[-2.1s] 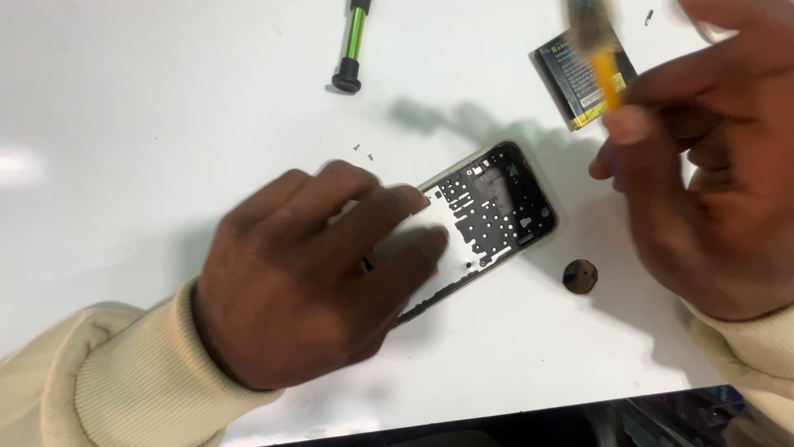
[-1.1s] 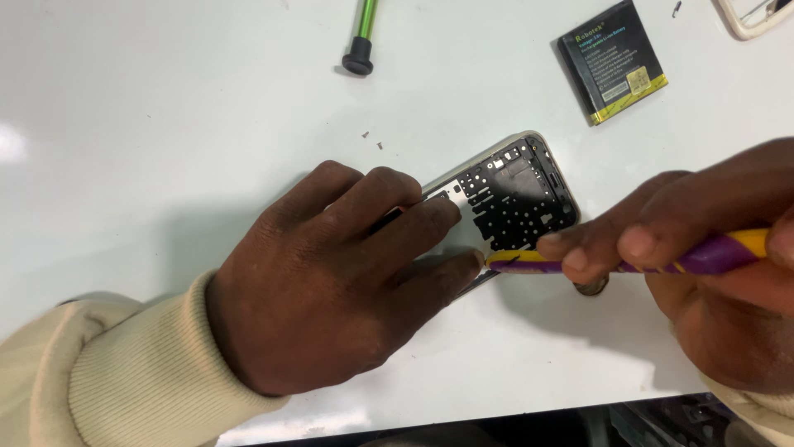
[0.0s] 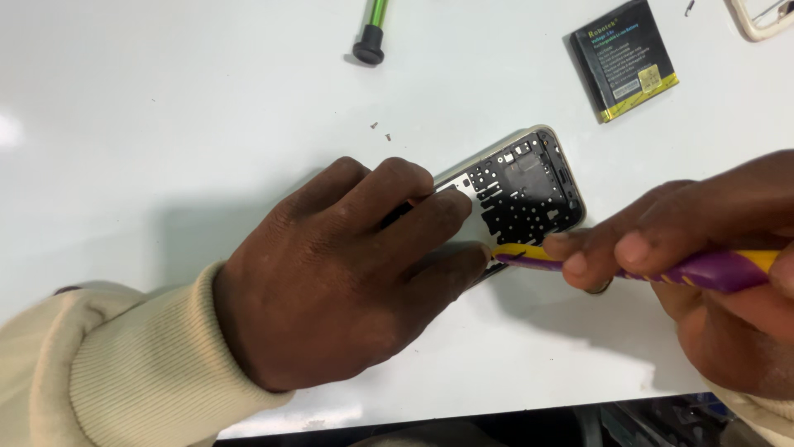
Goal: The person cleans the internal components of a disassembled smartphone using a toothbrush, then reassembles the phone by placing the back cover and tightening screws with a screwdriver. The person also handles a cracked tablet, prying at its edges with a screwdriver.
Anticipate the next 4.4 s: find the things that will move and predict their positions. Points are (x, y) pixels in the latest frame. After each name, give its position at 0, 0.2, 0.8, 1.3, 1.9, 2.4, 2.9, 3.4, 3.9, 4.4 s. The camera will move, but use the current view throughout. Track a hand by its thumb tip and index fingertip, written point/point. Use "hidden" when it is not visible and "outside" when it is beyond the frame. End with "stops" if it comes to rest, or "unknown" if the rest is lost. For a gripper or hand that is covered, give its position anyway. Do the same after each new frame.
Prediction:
disassembled white smartphone: (476, 222) (479, 222) (471, 224) (468, 227) (327, 66) (403, 132) (524, 256) (543, 208) (579, 209) (559, 206)
yellow and purple toothbrush: (695, 268) (700, 276) (688, 234) (695, 198) (638, 223) (655, 198) (526, 216) (540, 133) (623, 248) (608, 241)
left hand: (456, 282)/(476, 254) (456, 289)/(479, 258) (450, 294)/(472, 258) (440, 308)/(487, 171) (325, 119)/(279, 97) (389, 204)/(343, 66) (452, 303)/(441, 253) (429, 265)/(482, 192) (457, 265)/(507, 218) (450, 249)/(479, 180)
right hand: (758, 238)/(641, 250) (755, 257)/(652, 258) (774, 223)/(675, 206) (725, 202)/(706, 166) (622, 255)/(628, 184) (673, 189)/(649, 152) (525, 299)/(529, 248) (569, 267)/(558, 228) (580, 276)/(565, 243) (555, 275)/(544, 230)

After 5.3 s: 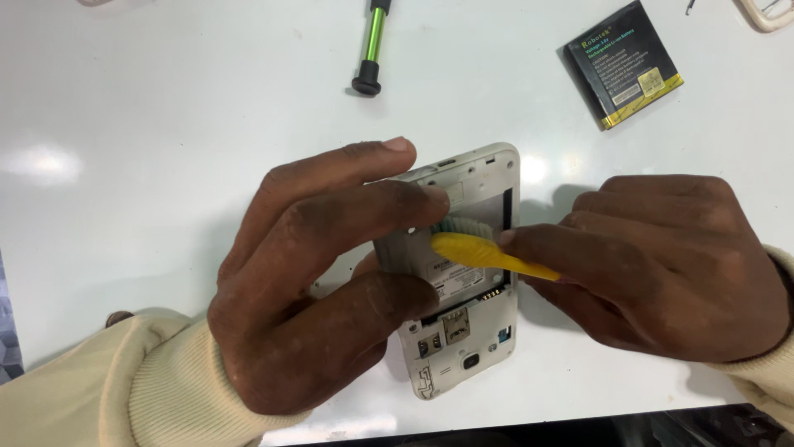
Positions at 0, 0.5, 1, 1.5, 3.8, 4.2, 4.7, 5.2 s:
disassembled white smartphone: (457, 276) (440, 263) (455, 252) (450, 271) (401, 258) stops
yellow and purple toothbrush: (527, 266) (555, 238) (543, 210) (570, 261) (544, 223) stops
green and black screwdriver: (375, 30) (375, 30) (375, 30) (375, 30) hidden (408, 183) (417, 202) (429, 193)
tiny screw: (368, 177) (368, 177) (368, 177) (368, 177) (368, 177) (368, 177) (368, 177) (372, 253)
left hand: (445, 289)/(426, 284) (429, 257)/(415, 247) (419, 240)/(403, 217) (405, 263)/(397, 255) (366, 167)/(368, 152) (374, 177)/(388, 175) (366, 173)/(382, 169) (385, 188)/(388, 197)
right hand: (540, 296)/(527, 241) (519, 253)/(558, 236) (533, 234)/(545, 202) (575, 257)/(570, 233) (520, 123)/(525, 100) (443, 157)/(447, 139) (466, 184)/(463, 157) (475, 171)/(474, 154)

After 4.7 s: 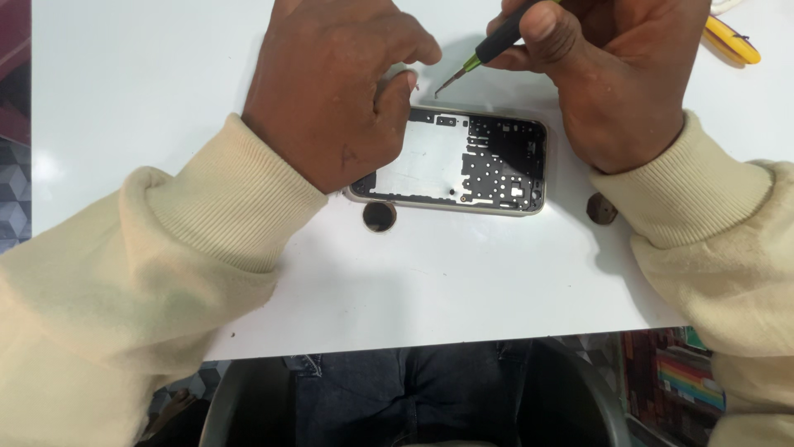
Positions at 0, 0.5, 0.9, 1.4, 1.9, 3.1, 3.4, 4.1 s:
green and black screwdriver: (506, 37) (519, 36) (533, 40) (542, 43) (540, 51) stops
tiny screw: (437, 96) (438, 96) (441, 102) (444, 100) (445, 97) (445, 88) (446, 90) (450, 111)
left hand: (395, 78)/(419, 68) (420, 98)/(422, 111) (425, 90)/(424, 104) (433, 97)/(430, 100) (445, 95)/(431, 102) (444, 108)/(430, 104) (444, 107)/(429, 105) (446, 110)/(441, 123)
right hand: (555, 52)/(537, 41) (565, 40)/(547, 43) (585, 49)/(561, 53) (597, 57)/(564, 63) (595, 70)/(562, 75) (607, 77)/(568, 80) (602, 87)/(582, 63) (560, 105)/(597, 16)

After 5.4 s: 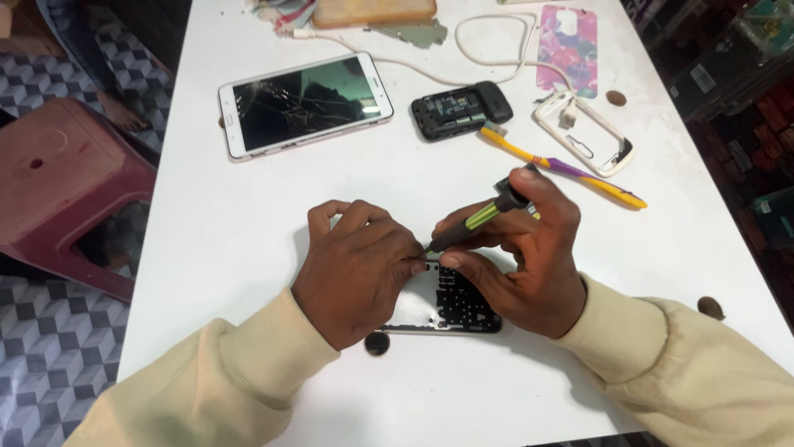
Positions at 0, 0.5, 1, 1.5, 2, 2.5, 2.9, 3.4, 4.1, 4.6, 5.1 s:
green and black screwdriver: (478, 219) (489, 217) (469, 228) (471, 223) (497, 221) (497, 222) (452, 235) (507, 238) (537, 250) (538, 259) (538, 268)
left hand: (417, 267)/(415, 265) (414, 270)/(411, 264) (421, 276)/(405, 272) (417, 263)/(406, 261) (424, 269)/(415, 255) (410, 271)/(402, 261) (361, 287)/(357, 277) (407, 275)/(392, 261) (408, 281)/(410, 273) (416, 278)/(413, 272) (427, 288)/(415, 276)
right hand: (451, 256)/(508, 182) (460, 248)/(528, 179) (447, 259)/(502, 191) (446, 252)/(503, 188) (463, 244)/(540, 171) (458, 244)/(534, 179) (454, 254)/(460, 233) (477, 267)/(491, 233) (480, 268)/(490, 231) (482, 271)/(488, 240) (481, 283)/(491, 245)

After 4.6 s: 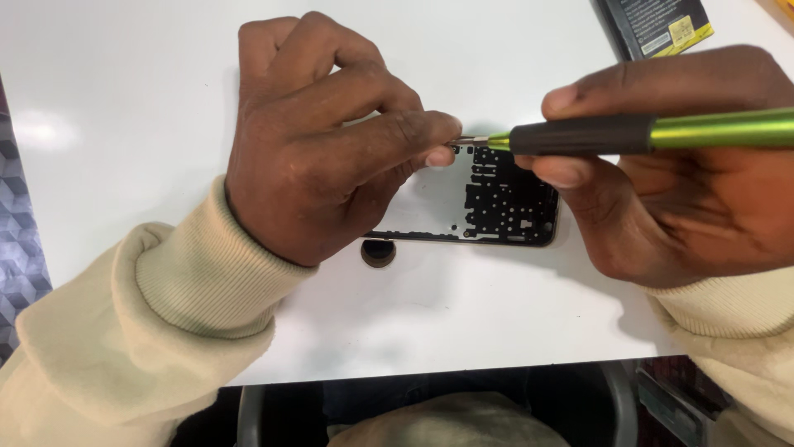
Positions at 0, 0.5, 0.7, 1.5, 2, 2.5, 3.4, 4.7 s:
disassembled white smartphone: (452, 192) (452, 192) (452, 192) (452, 189) (451, 190) (457, 178) (442, 146) (430, 158)
green and black screwdriver: (648, 134) (645, 150) (639, 146) (687, 48) (697, 57) (709, 92) (734, 64) (631, 93)
tiny screw: hidden (445, 149) (443, 151) (551, 169) (558, 169) (548, 192) (551, 180) (520, 175)
left hand: (443, 147)/(441, 138) (460, 165)/(443, 143) (468, 192)/(451, 128) (454, 268)/(467, 135) (447, 270)/(478, 134) (452, 241)/(486, 118) (441, 227)/(452, 178) (439, 224)/(442, 161)
right hand: (546, 144)/(571, 96) (542, 163)/(575, 106) (536, 164)/(578, 102) (632, 89)/(643, 87) (630, 105)/(645, 89) (623, 137)/(636, 128) (664, 123)/(655, 116) (580, 143)/(694, 36)

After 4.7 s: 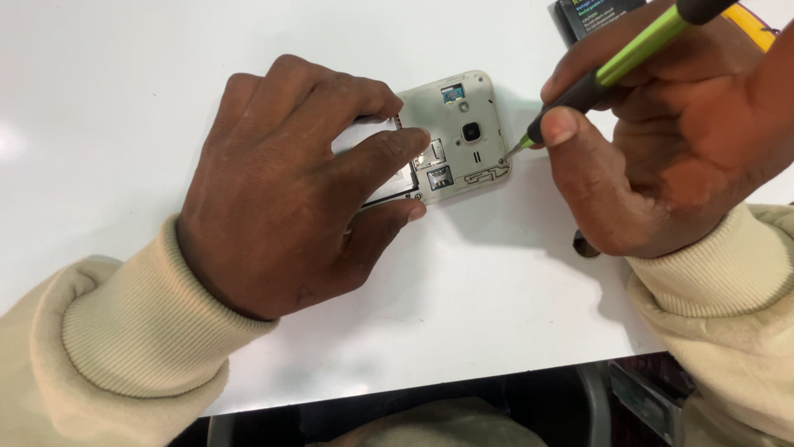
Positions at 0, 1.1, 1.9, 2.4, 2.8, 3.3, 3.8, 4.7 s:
green and black screwdriver: (620, 65) (610, 127) (600, 133) (595, 129) (573, 132) (600, 137) (600, 138) (572, 137)
right hand: (563, 127)/outside (555, 171)/(658, 55) (552, 185)/(628, 89) (546, 178)/(609, 84) (533, 195)/(583, 106) (554, 179)/(658, 48) (552, 182)/(615, 76) (560, 169)/(611, 86)

